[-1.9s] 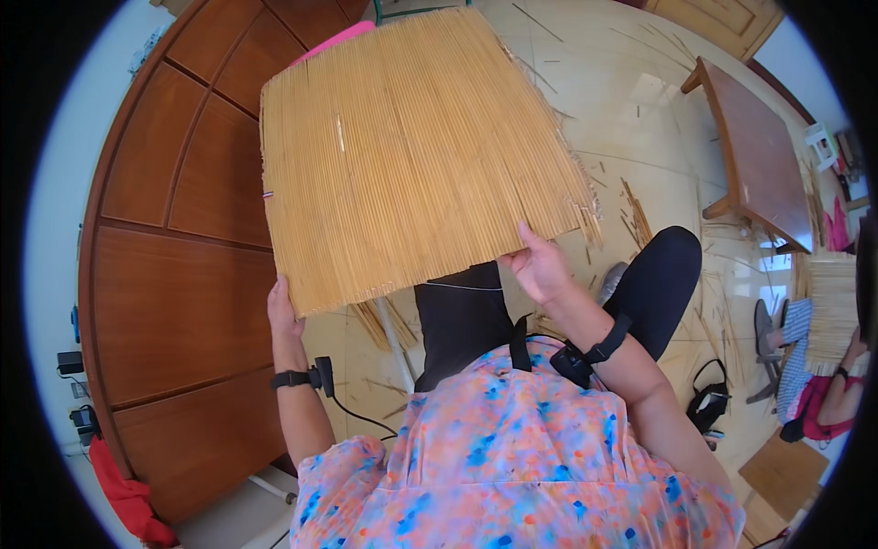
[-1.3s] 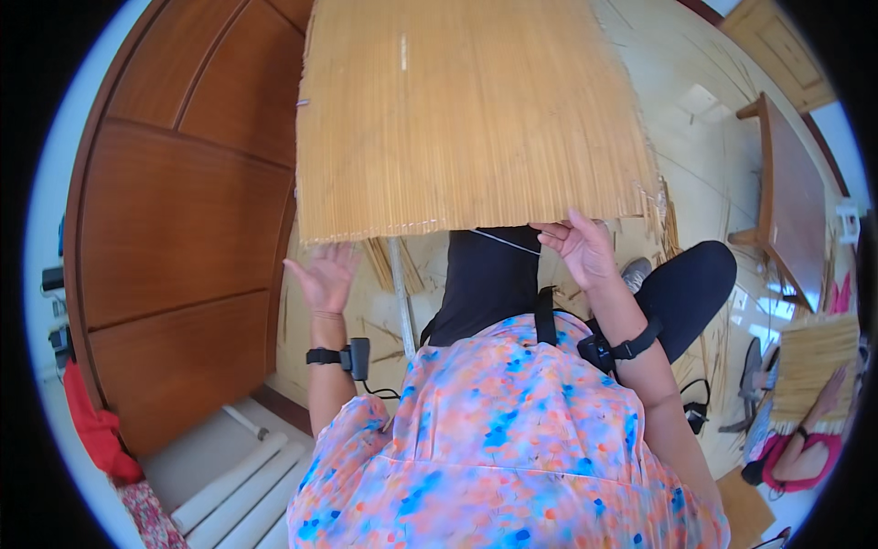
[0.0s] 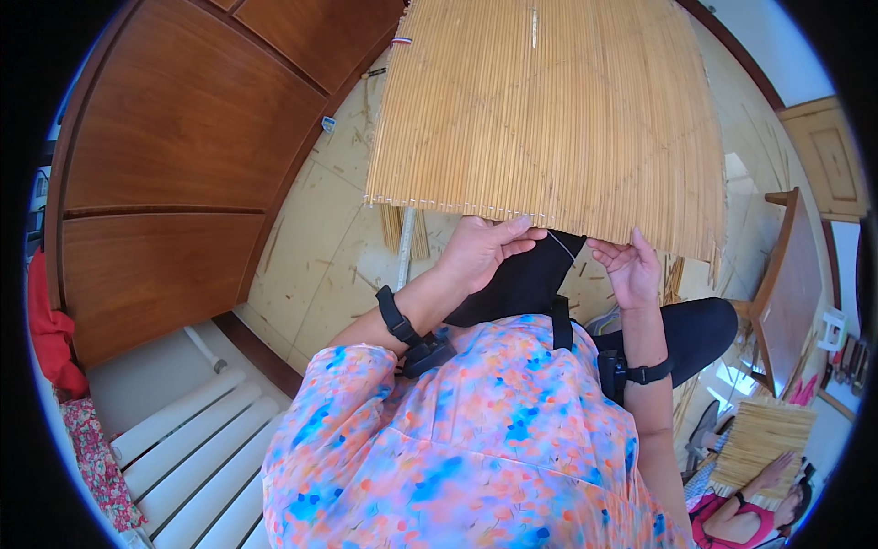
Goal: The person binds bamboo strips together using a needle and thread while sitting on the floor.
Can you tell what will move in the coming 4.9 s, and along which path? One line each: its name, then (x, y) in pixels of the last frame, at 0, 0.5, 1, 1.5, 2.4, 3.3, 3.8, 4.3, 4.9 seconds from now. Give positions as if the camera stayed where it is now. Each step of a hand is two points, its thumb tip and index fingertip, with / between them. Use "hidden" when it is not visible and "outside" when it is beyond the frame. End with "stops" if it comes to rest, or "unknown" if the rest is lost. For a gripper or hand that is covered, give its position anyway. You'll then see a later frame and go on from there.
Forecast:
bamboo strip mat: (549, 89) (555, 95) (555, 99) (554, 96) (561, 103) (564, 104) (561, 104) (568, 103) (570, 91)
needle with white thread: (562, 246) (562, 247) (556, 240) (555, 238) (555, 241) (540, 255) (538, 262) (451, 257) (371, 226)
left hand: (522, 215)/(530, 206) (482, 207)/(500, 223) (497, 213)/(510, 232) (511, 212)/(528, 231) (517, 225)/(522, 224) (531, 240)/(542, 243) (534, 259)/(536, 268) (372, 294)/(369, 296) (250, 256)/(246, 260)
right hand: (638, 226)/(609, 215) (629, 230)/(603, 221) (599, 222)/(583, 212) (596, 222)/(577, 215) (588, 225)/(572, 220) (589, 228)/(581, 223) (567, 226)/(558, 221) (566, 221)/(562, 218) (565, 209)/(557, 211)

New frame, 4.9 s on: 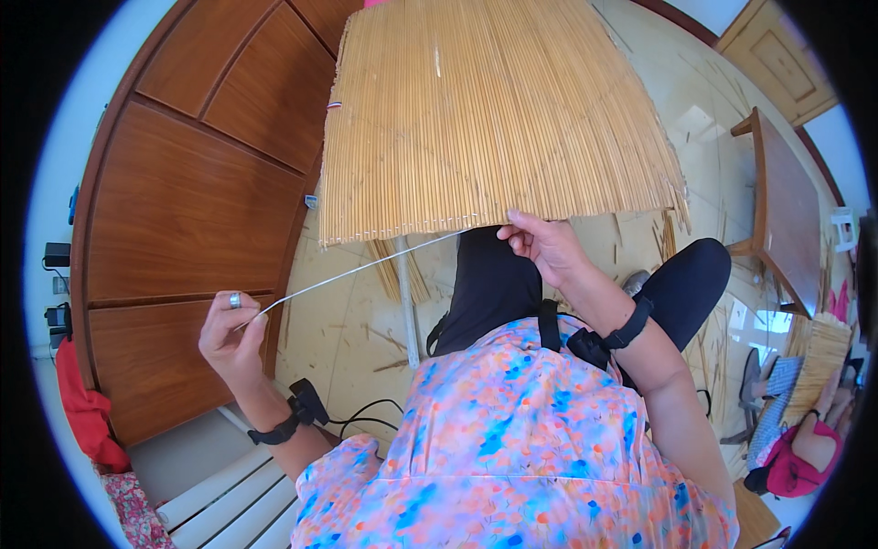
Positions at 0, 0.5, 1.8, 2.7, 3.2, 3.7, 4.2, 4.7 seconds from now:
bamboo strip mat: (480, 110) (474, 105) (620, 76) (547, 159) (544, 165) (568, 159) (676, 181) (640, 217)
needle with white thread: (350, 272) (465, 248) hidden hidden hidden hidden (629, 207) (639, 188)
left hand: (257, 315)/(255, 317) (452, 283)/(450, 285) (568, 182)/(571, 180) (498, 305)/(500, 307) (497, 311)/(499, 313) (509, 301)/(509, 308) (631, 162)/(631, 156) (606, 160)/(607, 160)
right hand: (511, 211)/(507, 216) (526, 204)/(506, 211) (683, 206)/(685, 185) (595, 287)/(591, 276) (590, 290)/(585, 277) (618, 294)/(613, 272) (708, 211)/(713, 197) (668, 198)/(676, 182)

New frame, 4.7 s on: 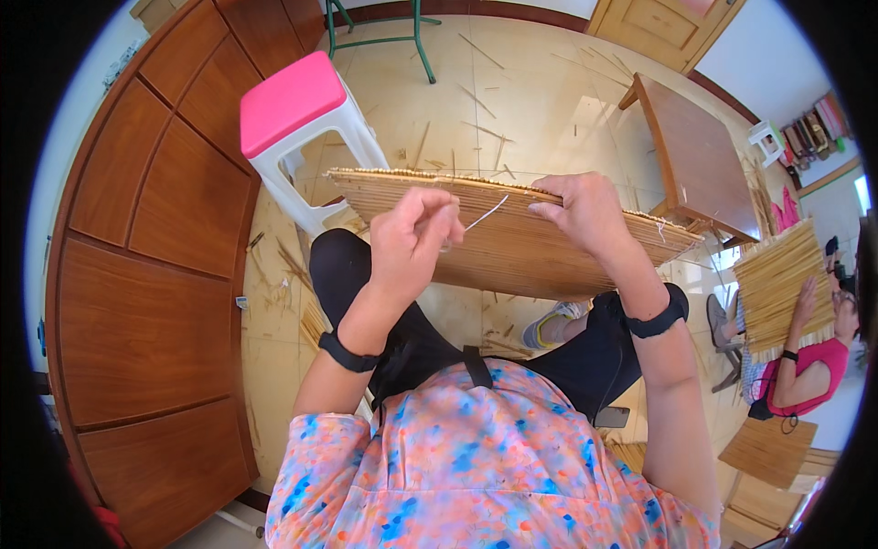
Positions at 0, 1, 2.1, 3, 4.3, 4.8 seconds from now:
bamboo strip mat: (510, 236) (480, 219) (485, 219) hidden (442, 271) (442, 277)
needle with white thread: (484, 215) (485, 206) (491, 199) (488, 199) hidden hidden
left hand: (444, 203)/(446, 202) (465, 241)/(473, 229) (482, 221)/(482, 207) (479, 219)/(480, 207) (448, 352)/(455, 338) (449, 365)/(455, 346)
right hand: (533, 207)/(537, 189) (517, 186)/(516, 176) (512, 193)/(515, 181) unknown

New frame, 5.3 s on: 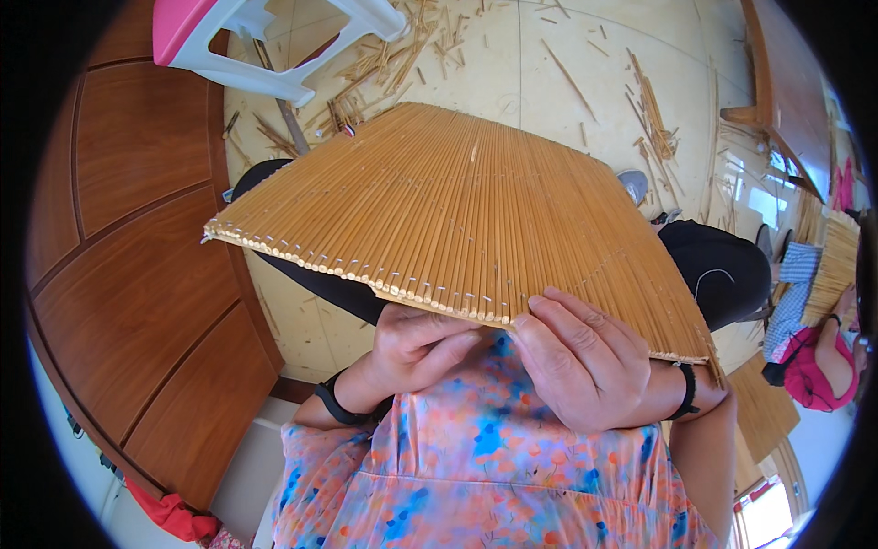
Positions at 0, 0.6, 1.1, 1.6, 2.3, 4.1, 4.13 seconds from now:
left hand: (472, 331)/(488, 311) (474, 336)/(483, 326) (477, 334)/(490, 319) (470, 339)/(491, 328) (449, 335)/(477, 319) (470, 338)/(488, 320) (470, 338)/(488, 321)

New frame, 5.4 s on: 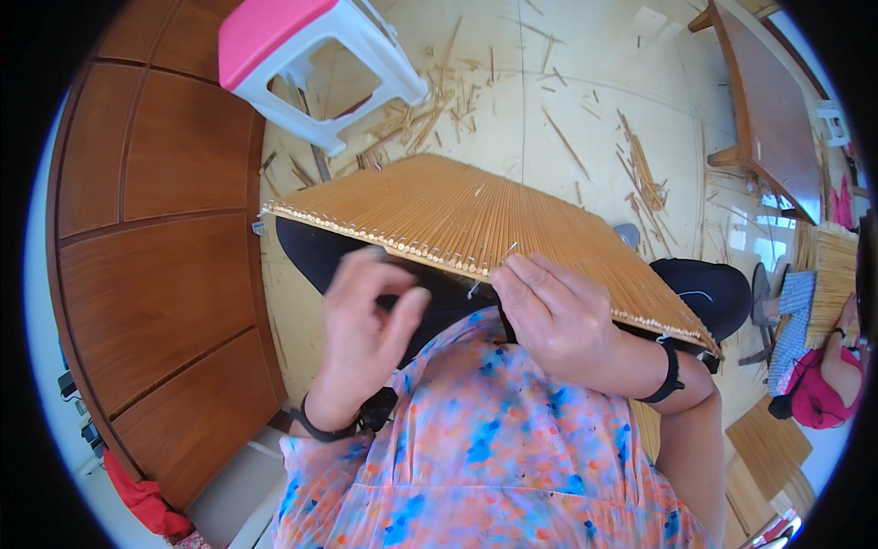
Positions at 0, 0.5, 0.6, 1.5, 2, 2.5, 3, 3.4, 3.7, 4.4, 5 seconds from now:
bamboo strip mat: (473, 222) (548, 203) (577, 211) (607, 245) (612, 240) (616, 225) (624, 226) (589, 170) (570, 170) (573, 155) (555, 128)
needle with white thread: (494, 268) (586, 214) (627, 222) (667, 249) (681, 259) (684, 240) (699, 141) (559, 27) (544, 24) (543, 106) (613, 153)
left hand: (414, 293)/(409, 280) (446, 192)/(442, 172) (481, 221)/(474, 206) (651, 253)/(645, 249) (674, 253)/(669, 253) (684, 228)/(677, 236) (696, 90)/(700, 104) outside outside (469, 64)/(481, 69) (585, 166)/(598, 157)
right hand: (513, 303)/(505, 268) (627, 202)/(626, 190) (659, 205)/(660, 191) (683, 233)/(689, 249) (678, 261)/(687, 267) (686, 241)/(697, 246) (694, 207)/(707, 199) (668, 193)/(676, 173) (654, 182)/(662, 173) (652, 171)/(651, 167) (644, 179)/(647, 165)

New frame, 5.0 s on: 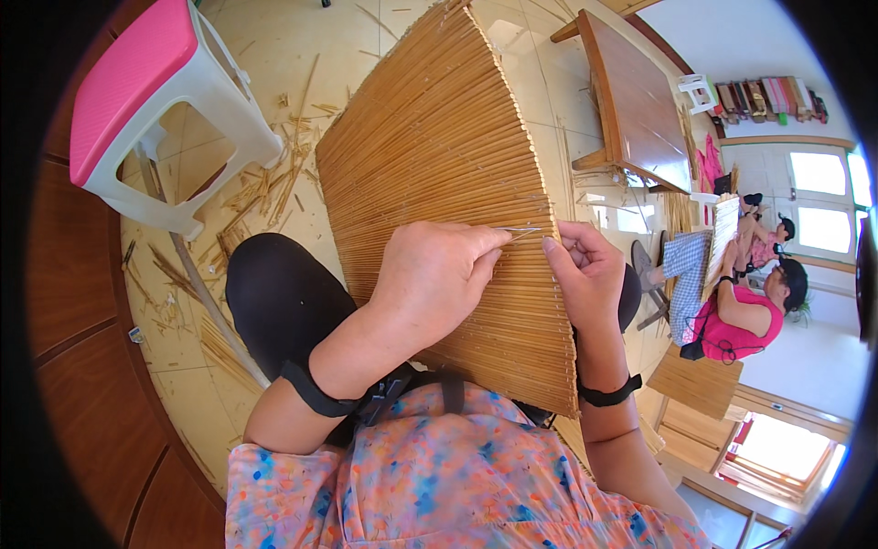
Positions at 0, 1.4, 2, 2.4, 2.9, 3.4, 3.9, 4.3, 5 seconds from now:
bamboo strip mat: (442, 199) (441, 198) (428, 213) (432, 242) (412, 238) (396, 235) (392, 242) (481, 253) (537, 248)
needle with white thread: (519, 232) hidden (499, 244) (472, 286) (425, 369) (422, 365) (469, 334) (499, 258) (531, 166)
right hand: (543, 241)/(545, 224) (535, 243)/(537, 233) (515, 256)/(531, 255) (496, 300)/(521, 297) (478, 377)/(502, 368) (482, 393)/(490, 379) (481, 380)/(496, 372) (520, 320)/(546, 326) (554, 162)/(564, 182)

